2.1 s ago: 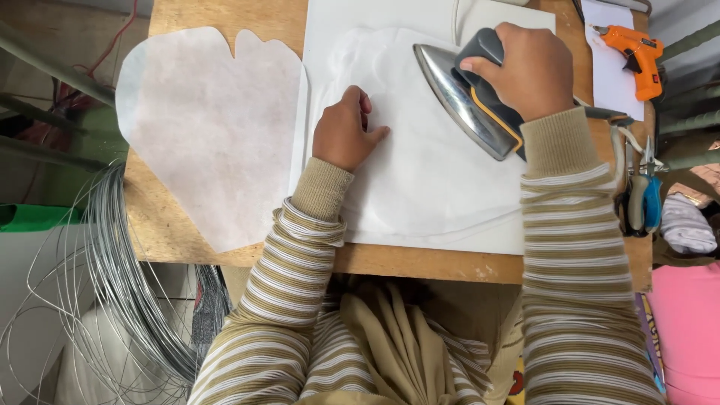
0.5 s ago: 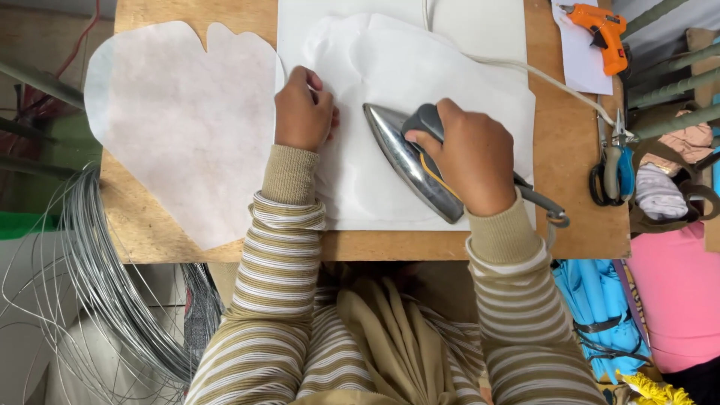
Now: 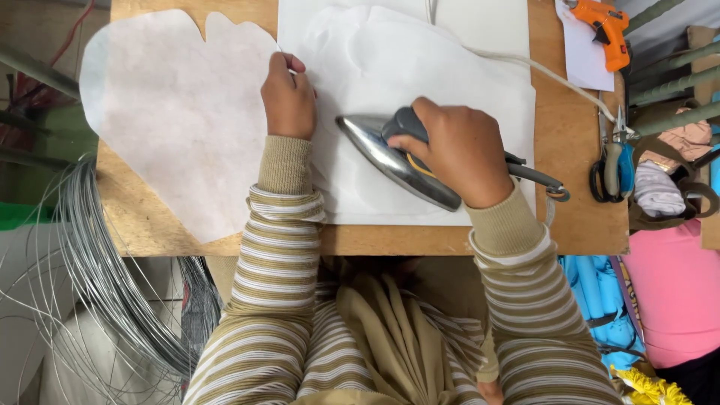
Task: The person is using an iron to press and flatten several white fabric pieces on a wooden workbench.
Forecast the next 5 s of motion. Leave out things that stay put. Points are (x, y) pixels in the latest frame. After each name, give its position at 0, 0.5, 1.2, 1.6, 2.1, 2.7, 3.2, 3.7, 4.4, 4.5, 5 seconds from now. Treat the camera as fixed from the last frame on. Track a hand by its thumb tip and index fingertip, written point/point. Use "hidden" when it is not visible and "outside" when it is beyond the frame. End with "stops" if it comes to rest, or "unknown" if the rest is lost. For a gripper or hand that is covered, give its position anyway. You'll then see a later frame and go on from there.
grey and steel clothes iron: (401, 158) (394, 164) (436, 220) (465, 118) (433, 130) (393, 86) (394, 90) (435, 84) (480, 93) (475, 90) (511, 104)
left hand: (292, 83)/(300, 71) (231, 60)/(230, 50) (305, 68)/(312, 60) (361, 100)/(335, 109) (355, 111)/(335, 110) (362, 127)/(328, 99) (363, 124)/(332, 95) (366, 113)/(338, 98) (366, 113)/(348, 78) stops
right hand: (387, 143)/(435, 133) (379, 154)/(429, 144) (434, 222)/(467, 205) (459, 82)/(500, 82) (422, 102)/(466, 103) (379, 50)/(422, 46) (380, 61)/(424, 52) (425, 46)/(471, 47) (473, 53)/(525, 61) (468, 52)/(519, 57) (513, 68)/(544, 75)

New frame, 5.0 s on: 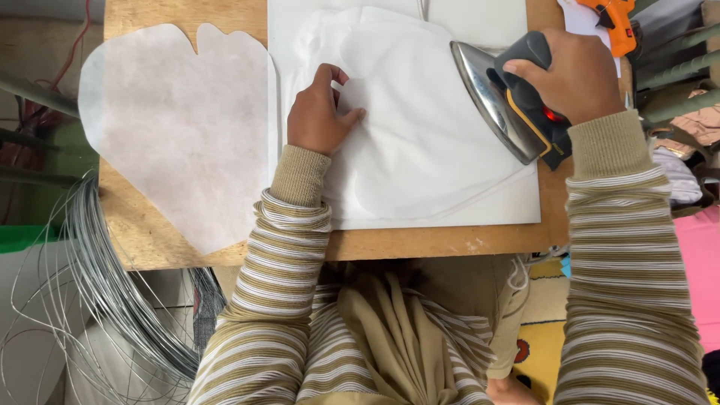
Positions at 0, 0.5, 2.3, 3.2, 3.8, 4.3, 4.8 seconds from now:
grey and steel clothes iron: (509, 99) (462, 152) (621, 213) (623, 212) (608, 205) (600, 198) (476, 111)
white petal-shaped fabric piece: (414, 115) (414, 115) (389, 126) (425, 154) (435, 152) (411, 117) (398, 125)
left hand: (359, 115)/(341, 87) (343, 101)/(334, 87) (454, 26)/(462, 11) (399, 85)/(392, 45) (400, 104)/(405, 97) (363, 57)/(359, 35) (355, 157)/(319, 98)
right hand: (509, 63)/(542, 67) (461, 164)/(494, 138) (640, 222)/(649, 203) (647, 206)/(664, 193) (629, 200)/(655, 185) (620, 189)/(657, 180) (470, 79)/(515, 74)

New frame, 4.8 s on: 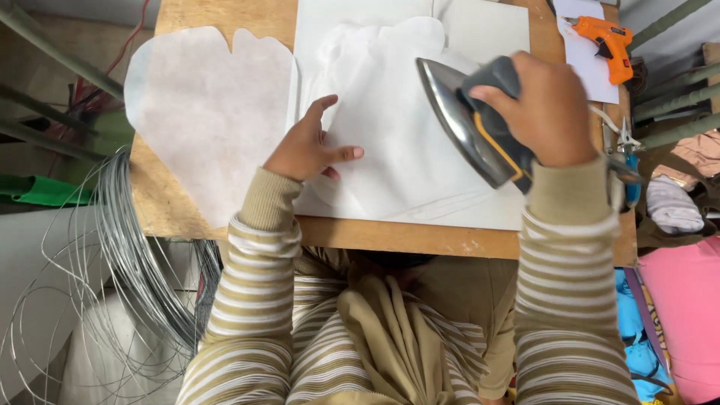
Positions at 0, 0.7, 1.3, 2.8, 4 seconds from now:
grey and steel clothes iron: (477, 119) (416, 100) (407, 91) (424, 126) (388, 169)
white petal-shaped fabric piece: (405, 126) (387, 122) (387, 122) (387, 122) (377, 157)
left hand: (363, 151)/(336, 99) (335, 153)/(343, 136) (332, 155)/(346, 146) (328, 158)/(321, 157) (315, 228)/(303, 204)
right hand: (472, 90)/(513, 88) (402, 67)/(441, 60) (391, 58)/(434, 53) (411, 95)/(450, 90) (375, 163)/(414, 140)

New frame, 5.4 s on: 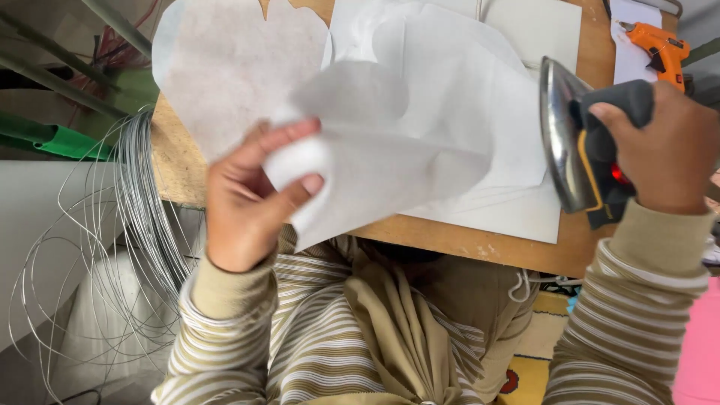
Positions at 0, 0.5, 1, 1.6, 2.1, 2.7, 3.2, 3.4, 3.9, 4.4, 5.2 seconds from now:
grey and steel clothes iron: (587, 141) (589, 138) (590, 136) (548, 117) (475, 118) (474, 112) (586, 95) (602, 107) (550, 106) (484, 102) (591, 111)
white petal-shaped fabric piece: (377, 146) (338, 77) (297, 5) (265, 96) (251, 112) (259, 112) (264, 119) (263, 119) (245, 109) stops
right hand: (597, 105)/(634, 112) (603, 94)/(632, 99) (609, 96)/(639, 94) (554, 80)/(578, 81) (463, 91)/(517, 87) (462, 81)/(512, 83) (611, 52)/(632, 39) (624, 65)/(660, 67) (554, 69)/(584, 60) (474, 68)/(519, 63) (603, 118)/(652, 62)

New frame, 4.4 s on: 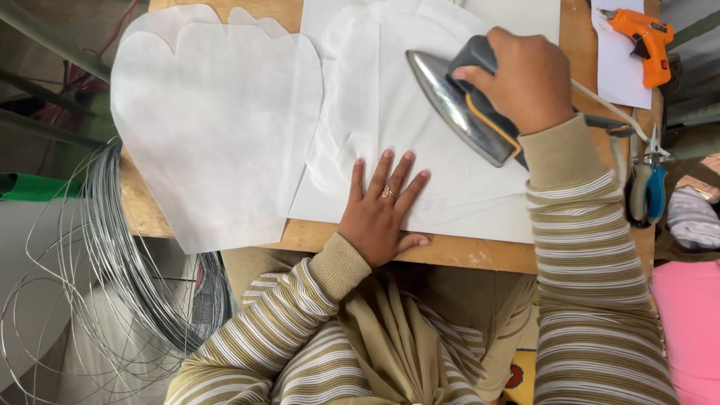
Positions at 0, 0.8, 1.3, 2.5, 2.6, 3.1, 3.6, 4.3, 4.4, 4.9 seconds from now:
grey and steel clothes iron: (467, 105) (578, 109) (572, 111) (490, 64) (513, 57) (425, 110) (432, 85) (466, 88) (454, 96) (531, 111)
left hand: (432, 243)/(427, 171) (434, 244)/(431, 177) (433, 243)/(431, 177) (430, 256)/(431, 186) (428, 245)/(424, 181) (413, 232)/(398, 166) (415, 235)/(398, 164) (409, 123)/(381, 78) (409, 125)/(378, 79) (409, 131)/(377, 83)
right hand: (453, 70)/(500, 62) (590, 116)/(638, 56) (585, 117)/(633, 49) (480, 22)/(512, 8) (508, 12)/outside (419, 95)/(431, 64) (414, 54)/(452, 31) (453, 49)/(496, 36) (444, 60)/(484, 47) (525, 75)/(567, 82)

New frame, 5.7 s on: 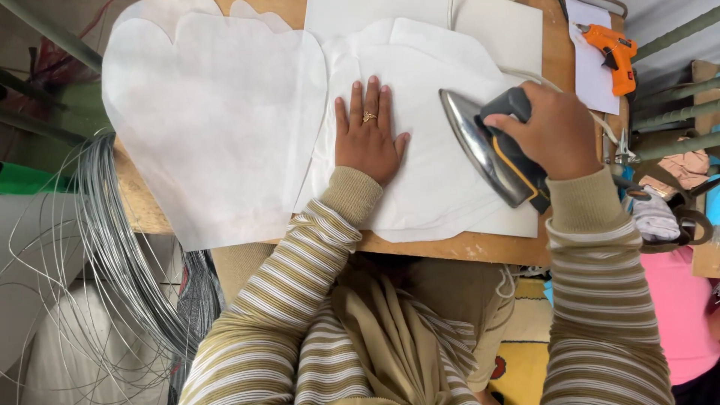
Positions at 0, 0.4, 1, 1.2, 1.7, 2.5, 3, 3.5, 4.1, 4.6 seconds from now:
grey and steel clothes iron: (496, 146) (606, 137) (513, 132) (564, 137) (643, 198) (629, 245) (639, 253) (626, 249) (630, 244) (624, 226)
white petal-shaped fabric piece: (433, 129) (433, 129) (433, 129) (433, 129) (441, 134) (476, 81) (585, 125) (429, 135) (420, 96) (420, 151)
left hand: (407, 135)/(383, 87) (411, 134)/(385, 86) (429, 157)/(388, 88) (429, 156)/(388, 88) (462, 194)/(460, 174) (415, 98)/(432, 88) (547, 58)/(560, 65) (373, 75)/(377, 83) (476, 80)/(490, 70) (485, 279)/(478, 223)
right hand: (486, 116)/(529, 122) (613, 101)/(644, 87) (499, 104)/(532, 106) (549, 108)/(591, 112) (689, 194)/(708, 177) (673, 259)/(673, 262) (680, 270)/(689, 266) (665, 264)/(658, 265) (671, 260)/(648, 292) (667, 229)/(669, 227)

